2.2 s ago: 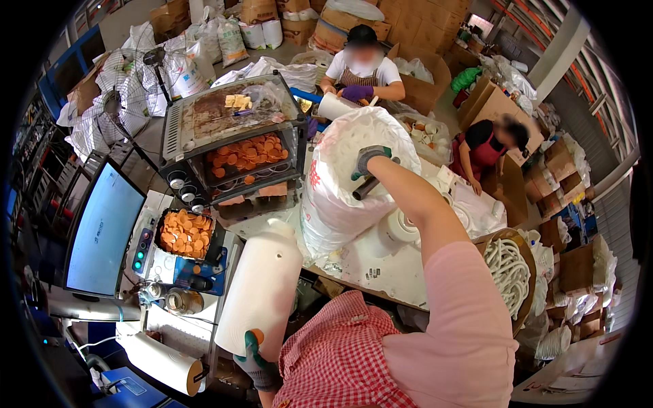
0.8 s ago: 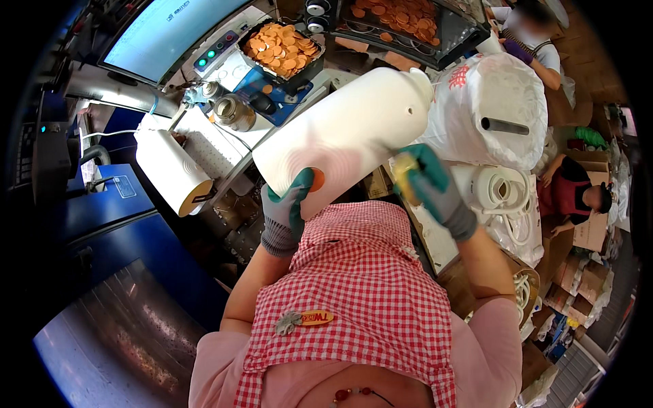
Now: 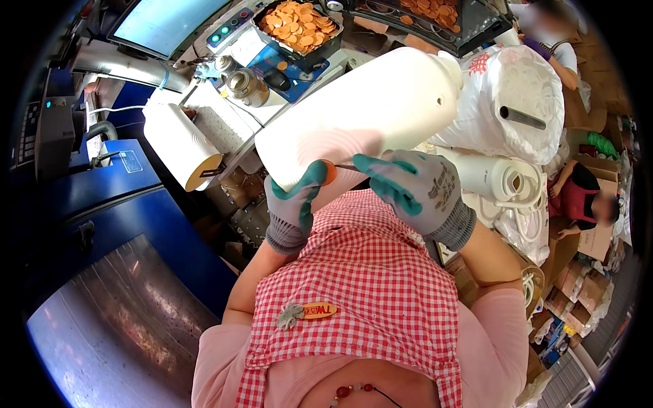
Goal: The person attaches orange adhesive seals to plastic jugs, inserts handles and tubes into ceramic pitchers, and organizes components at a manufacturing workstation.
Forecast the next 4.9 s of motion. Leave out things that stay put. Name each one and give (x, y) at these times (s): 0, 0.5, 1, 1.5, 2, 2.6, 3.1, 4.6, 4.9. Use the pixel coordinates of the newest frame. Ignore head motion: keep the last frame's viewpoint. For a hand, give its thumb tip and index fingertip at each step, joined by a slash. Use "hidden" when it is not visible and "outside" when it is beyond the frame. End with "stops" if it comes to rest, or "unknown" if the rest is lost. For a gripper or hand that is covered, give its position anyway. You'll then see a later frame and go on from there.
white plastic jug shell: (357, 117) (353, 124) (369, 132) (347, 141) (253, 116) (289, 127) (173, 129) (181, 146) (181, 146)
white plastic jug shell: (184, 145) (184, 145) (184, 145) (184, 145) (184, 145) (176, 141) (219, 233) (247, 230) (265, 211)
yellow-handled knife: (362, 170) (459, 123) (514, 99) stops
round orange seal: (326, 172) (315, 166) (319, 184) (296, 206) hidden hidden hidden hidden hidden
left hand: (317, 183)/(311, 168) (306, 170)/(301, 155) (308, 179)/(313, 168) (254, 184)/(282, 168) (315, 222)/(307, 186) (191, 174)/(180, 174) (258, 262)/(249, 256) (280, 262)/(275, 263) (295, 252)/(290, 248)
right hand: (381, 185)/(367, 159) (527, 89)/(531, 79) (478, 78)/(461, 58) (439, 72)/(429, 44) (319, 193)/(323, 126) (351, 171)/(351, 149) (213, 141)/(204, 116) (229, 148)/(226, 123) (272, 192)/(284, 192)

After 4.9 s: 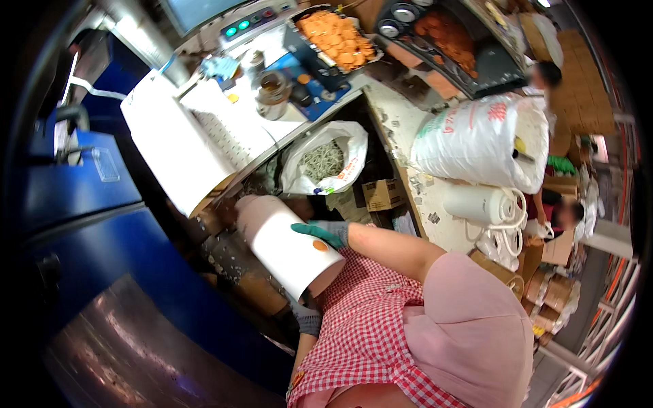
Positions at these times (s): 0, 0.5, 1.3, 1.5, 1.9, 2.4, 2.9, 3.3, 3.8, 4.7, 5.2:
white plastic jug shell: (289, 245) (406, 217) (465, 115) (466, 112) (465, 110) (469, 111) (440, 115) (459, 189) (455, 230) (432, 308) (435, 319)
dark metal pipe: (523, 156) (523, 156) (567, 150) (528, 110) (503, 104) (536, 138) (522, 163) stops
left hand: (309, 289)/(298, 285) (330, 156)/(339, 142) (451, 127)/(446, 100) (452, 129)/(447, 101) (453, 127)/(447, 99) (456, 129)/(449, 99) (427, 122)/(403, 91) (431, 166)/(415, 135) (430, 204)/(432, 184) (458, 275)/(460, 264) (467, 299)/(470, 289)
right hand: (295, 222)/(297, 222) (461, 194)/(456, 172) (600, 170)/(597, 155) (567, 120)/(556, 116) (534, 102)/(522, 106) (567, 151)/(558, 151) (515, 158)/(519, 151) (520, 133)/(519, 131) (444, 174)/(434, 174) (443, 293)/(451, 276) (463, 314)/(462, 306)

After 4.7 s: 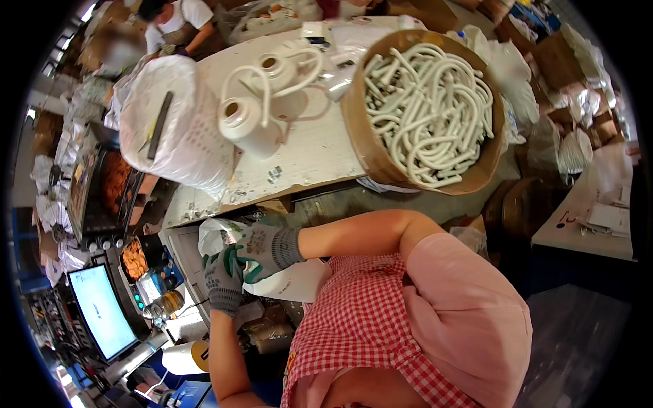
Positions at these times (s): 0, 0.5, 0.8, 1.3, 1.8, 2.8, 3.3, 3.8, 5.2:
white plastic jug shell: (286, 278) (318, 262) (342, 247) (438, 222) (427, 220) (280, 284) (256, 310) (254, 316) (306, 187)
curved white plastic handle: hidden hidden hidden hidden (383, 91) (162, 241) (165, 229) (149, 263) (308, 108)
left hand: (238, 259)/(232, 249) (284, 234)/(281, 219) (326, 212)/(326, 187) (382, 129)/(393, 135) (404, 108)/(393, 106) (196, 268)/(206, 263) (186, 266)/(200, 257) (175, 311)/(186, 310) (227, 190)/(205, 185)
right hand: (253, 279)/(246, 258) (299, 249)/(301, 233) (341, 228)/(341, 211) (449, 234)/(462, 222) (443, 229)/(459, 220) (315, 270)/(337, 264) (293, 317)/(298, 310) (218, 249)/(207, 224) (333, 156)/(332, 156)

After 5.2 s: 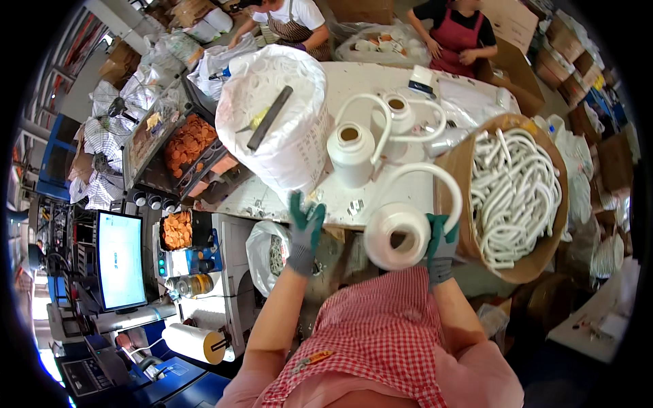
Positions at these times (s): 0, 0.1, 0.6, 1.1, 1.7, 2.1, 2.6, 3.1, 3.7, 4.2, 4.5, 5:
white plastic jug shell: (396, 237) (414, 203) (393, 137) (399, 131) stops
white plastic jug shell: hidden hidden hidden hidden hidden hidden hidden hidden hidden outside (103, 372) (113, 381)
white plastic jug with handle: (351, 153) (351, 153) (339, 110) (358, 115) stops
curved white plastic handle: (431, 168) (447, 152) (425, 98) (442, 100) stops
left hand: (324, 213)/(297, 197) (343, 189)/(316, 189) (355, 126)/(328, 124) (164, 372)/(152, 383) outside outside outside outside outside outside outside outside
right hand: (432, 218)/(430, 217) (446, 198)/(444, 200) (424, 136)/(425, 138) (372, 221)/(371, 229) (254, 327)/(255, 325) (233, 388)/(232, 388) outside unknown

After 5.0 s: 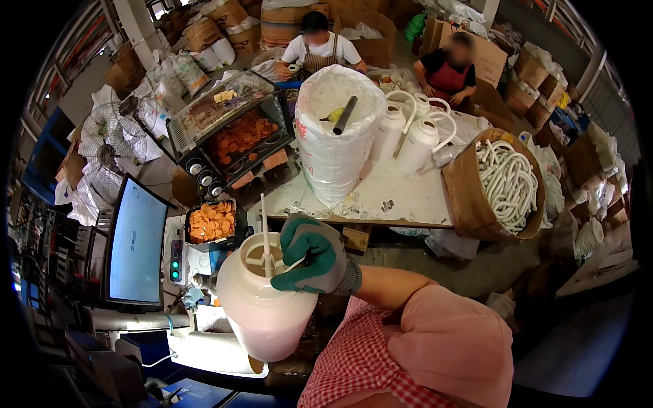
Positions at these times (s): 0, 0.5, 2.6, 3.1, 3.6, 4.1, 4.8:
white plastic jug shell: (265, 296) (268, 228) (228, 223) (219, 256) (221, 255) (236, 257) (261, 262)
round orange seal: hidden hidden (260, 226) (263, 260) (267, 256) (279, 261) (288, 270)
left hand: outside (235, 317)/(232, 299) (258, 257)/(258, 252) (277, 277)/(268, 270) (281, 268)/(267, 263) (294, 271)/(282, 268) (299, 291)/(288, 283)
right hand: (279, 282)/(298, 263) (323, 168)/(318, 164) (262, 216)/(256, 214) (267, 256)/(257, 246) (273, 253)/(263, 241) (281, 256)/(277, 250) (289, 271)/(278, 261)

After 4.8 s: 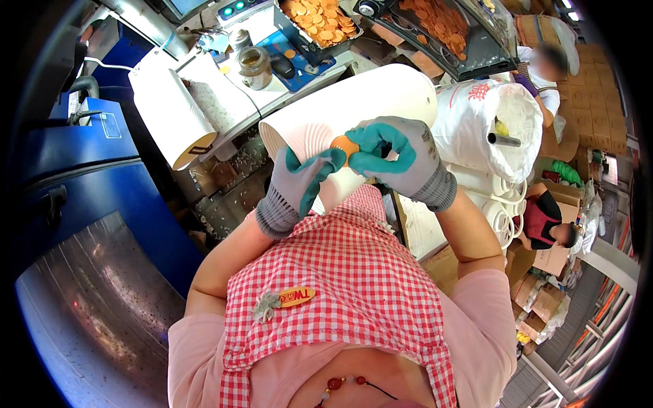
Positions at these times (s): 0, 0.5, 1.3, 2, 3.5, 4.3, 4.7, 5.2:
white plastic jug shell: (352, 117) (327, 130) (336, 126) (367, 137) (380, 107) (356, 109) (389, 122) (404, 151)
yellow-handled knife: (501, 128) (501, 128) (501, 128) (488, 121) (389, 160) (366, 168) (456, 154) (522, 147)
round orange seal: (345, 149) (325, 151) (331, 164) (336, 173) (343, 159) (328, 153) (334, 159) (341, 189)
left hand: (315, 168)/(319, 149) (290, 176)/(308, 151) (304, 190)/(302, 174) (332, 168)/(327, 158) (335, 160)/(323, 139) (329, 160)/(316, 148) (327, 160)/(324, 141) (331, 175)/(335, 161)
right hand: (355, 162)/(359, 138) (334, 169)/(335, 147) (320, 187)/(318, 169) (494, 127)/(497, 121) (394, 168)/(388, 146) (386, 176)/(363, 151) (521, 116)/(524, 110) (502, 120)/(482, 95)

